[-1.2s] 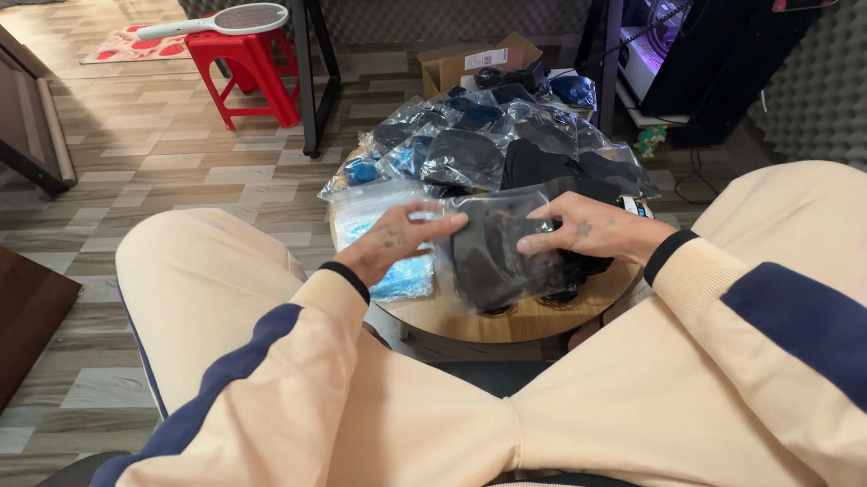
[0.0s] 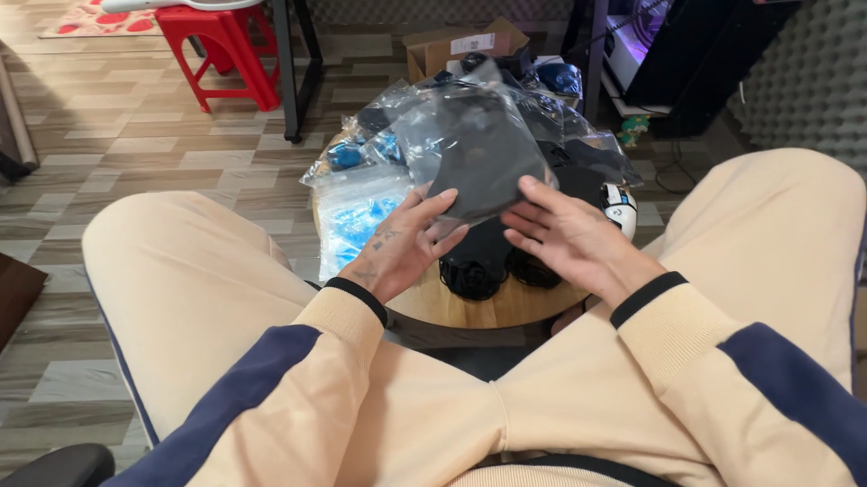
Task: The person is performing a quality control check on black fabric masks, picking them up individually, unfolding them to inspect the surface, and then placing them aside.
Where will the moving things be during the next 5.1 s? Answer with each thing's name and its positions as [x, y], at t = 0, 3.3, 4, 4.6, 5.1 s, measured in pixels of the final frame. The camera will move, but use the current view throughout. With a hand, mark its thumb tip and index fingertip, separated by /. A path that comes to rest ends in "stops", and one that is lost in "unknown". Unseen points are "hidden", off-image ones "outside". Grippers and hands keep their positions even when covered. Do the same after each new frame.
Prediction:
left hand: [458, 189]/[456, 184] [449, 247]/[449, 246] [448, 267]/[452, 266] [449, 269]/[452, 267] [482, 229]/[475, 236]
right hand: [517, 181]/[517, 190] [772, 97]/[761, 99] [566, 204]/[567, 163] [587, 173]/[593, 156] [570, 168]/[568, 161]

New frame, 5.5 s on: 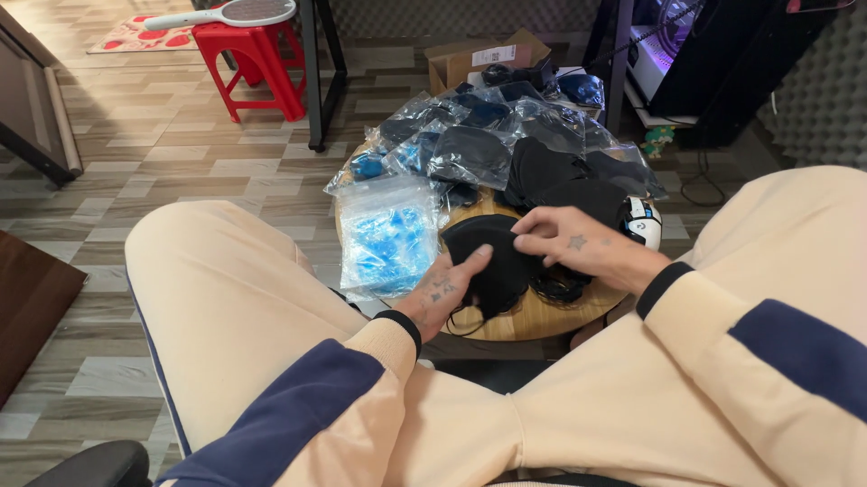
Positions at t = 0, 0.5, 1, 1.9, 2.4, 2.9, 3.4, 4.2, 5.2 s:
black fabric mask: [490, 266] [463, 265] [468, 264] [463, 255] hidden hidden hidden hidden hidden
black fabric mask: [585, 200] [585, 200] [585, 200] [548, 238] [490, 261] [495, 265] [491, 262] [465, 264] [465, 261]
black fabric mask: hidden hidden hidden hidden [583, 205] [583, 205] [583, 205] [583, 205] [591, 185]
left hand: [504, 242]/[487, 250] [463, 255]/[447, 256] [473, 249]/[452, 251] [458, 240]/[453, 245] [460, 220]/[473, 239] [481, 217]/[475, 239] [443, 207]/[477, 205] [451, 238]/[446, 250] [447, 242]/[456, 246]
right hand: [513, 241]/[509, 235] [594, 202]/[588, 199] [599, 214]/[598, 206] [567, 206]/[564, 211] [526, 243]/[531, 240] [519, 239]/[511, 249] [516, 236]/[508, 250] [589, 210]/[586, 208] [629, 166]/[628, 162]

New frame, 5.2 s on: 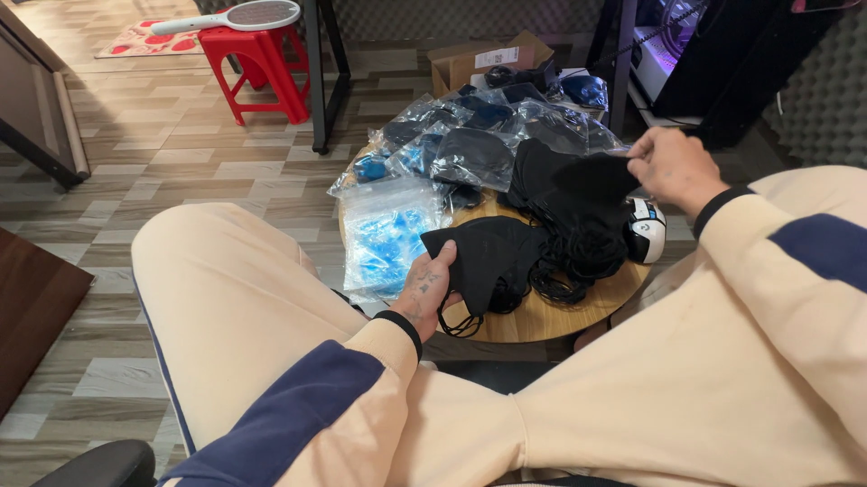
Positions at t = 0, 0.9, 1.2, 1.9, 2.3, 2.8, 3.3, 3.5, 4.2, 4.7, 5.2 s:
black fabric mask: [593, 185] [494, 265] [497, 265] [497, 262] [467, 266] [471, 266] [471, 266] [472, 267] hidden hidden hidden
black fabric mask: hidden [585, 204] [585, 204] [585, 204] [585, 204] [585, 204] [586, 201] [590, 198] [490, 257] stops
left hand: [450, 242]/[459, 246] [456, 210]/[475, 233] [472, 221]/[473, 244] [475, 217]/[495, 224] [453, 242]/[450, 258] [460, 242]/[454, 259] [460, 244]/[450, 260] [459, 246]/[451, 260] [481, 228]/[479, 238] [472, 219]/[486, 241] [442, 208]/[477, 203]
right hand: [632, 166]/[631, 162] [521, 247]/[527, 242] [516, 242]/[517, 237] [522, 237]/[512, 244] [554, 229]/[550, 225] [586, 222]/[582, 216] [615, 190]/[619, 176] [620, 182]/[621, 174] [530, 241]/[532, 233] [524, 250]/[531, 238] [524, 243]/[511, 249]

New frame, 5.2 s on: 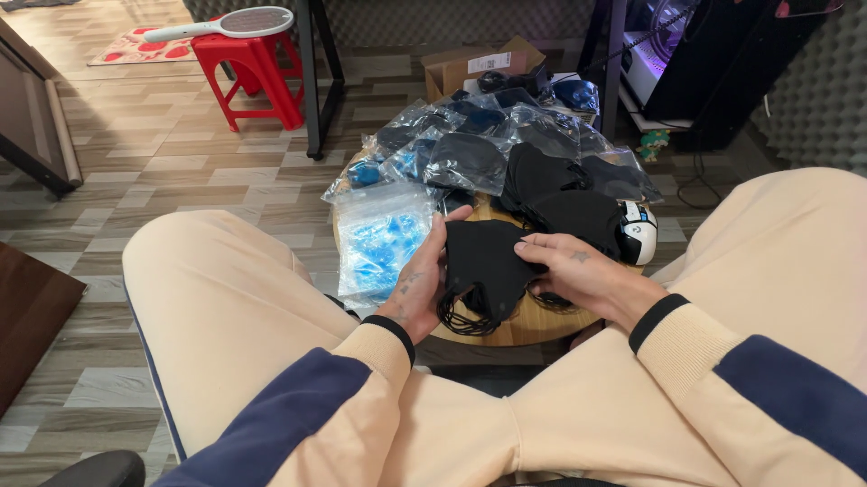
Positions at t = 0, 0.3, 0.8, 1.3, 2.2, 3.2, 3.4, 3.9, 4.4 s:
black fabric mask: [486, 266] [488, 268] [461, 270] [459, 271] [458, 268] hidden hidden hidden hidden
black fabric mask: [577, 212] [577, 212] [577, 212] [577, 212] [577, 205] [488, 267] stops
left hand: [435, 213]/[470, 208] [461, 211]/[477, 229] [444, 247]/[440, 260] [446, 242]/[438, 256] [439, 243]/[433, 257] [446, 216]/[465, 239] [460, 225]/[464, 248] [434, 217]/[460, 210] [476, 225]/[485, 240]
right hand: [518, 247]/[505, 253] [514, 247]/[505, 255] [548, 222]/[553, 216] [580, 227]/[574, 222] [605, 168]/[605, 163] [520, 248]/[525, 247] [516, 249]/[519, 241] [515, 240]/[503, 256] [509, 238]/[502, 253]

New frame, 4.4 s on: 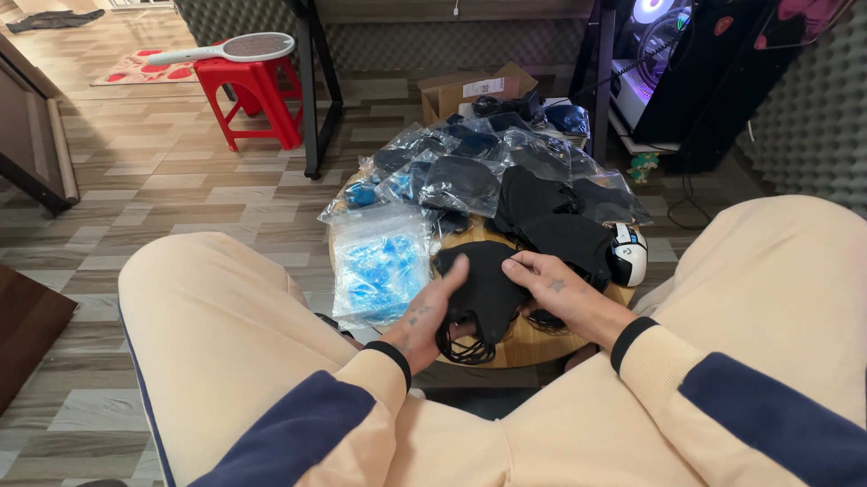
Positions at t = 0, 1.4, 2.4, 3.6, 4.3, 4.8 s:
black fabric mask: [484, 287] [458, 288] hidden hidden hidden hidden
black fabric mask: [570, 237] [566, 244] [471, 284] [475, 286] [455, 286] [454, 290]
left hand: [471, 250]/[480, 263] [445, 264]/[443, 280] [460, 256]/[457, 264] [427, 236]/[457, 233] [439, 268]/[438, 280] [445, 267]/[440, 277]
right hand: [504, 261]/[496, 275] [591, 230]/[599, 211] [513, 269]/[517, 264] [504, 263]/[496, 284] [548, 237]/[550, 233] [565, 250]/[562, 248]

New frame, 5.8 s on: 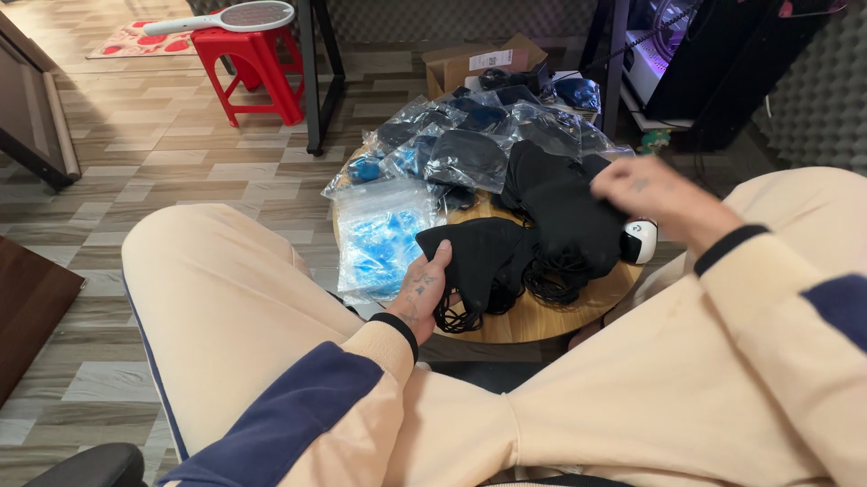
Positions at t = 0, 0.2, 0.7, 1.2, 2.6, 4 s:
black fabric mask: [462, 258] [443, 245] hidden hidden hidden hidden
black fabric mask: [580, 221] [497, 270] [488, 268] [490, 266] [464, 260] hidden
black fabric mask: hidden hidden [578, 213] [578, 213] [578, 213] [483, 267]
left hand: [450, 236]/[443, 247] [456, 234]/[453, 245] [486, 234]/[482, 246] [474, 222]/[479, 245] [452, 241]/[450, 248] [478, 237]/[459, 242]
right hand: [591, 188]/[590, 187] [527, 244]/[516, 240] [519, 255]/[523, 248] [515, 244]/[507, 251] [572, 216]/[576, 215] [520, 253]/[513, 244]

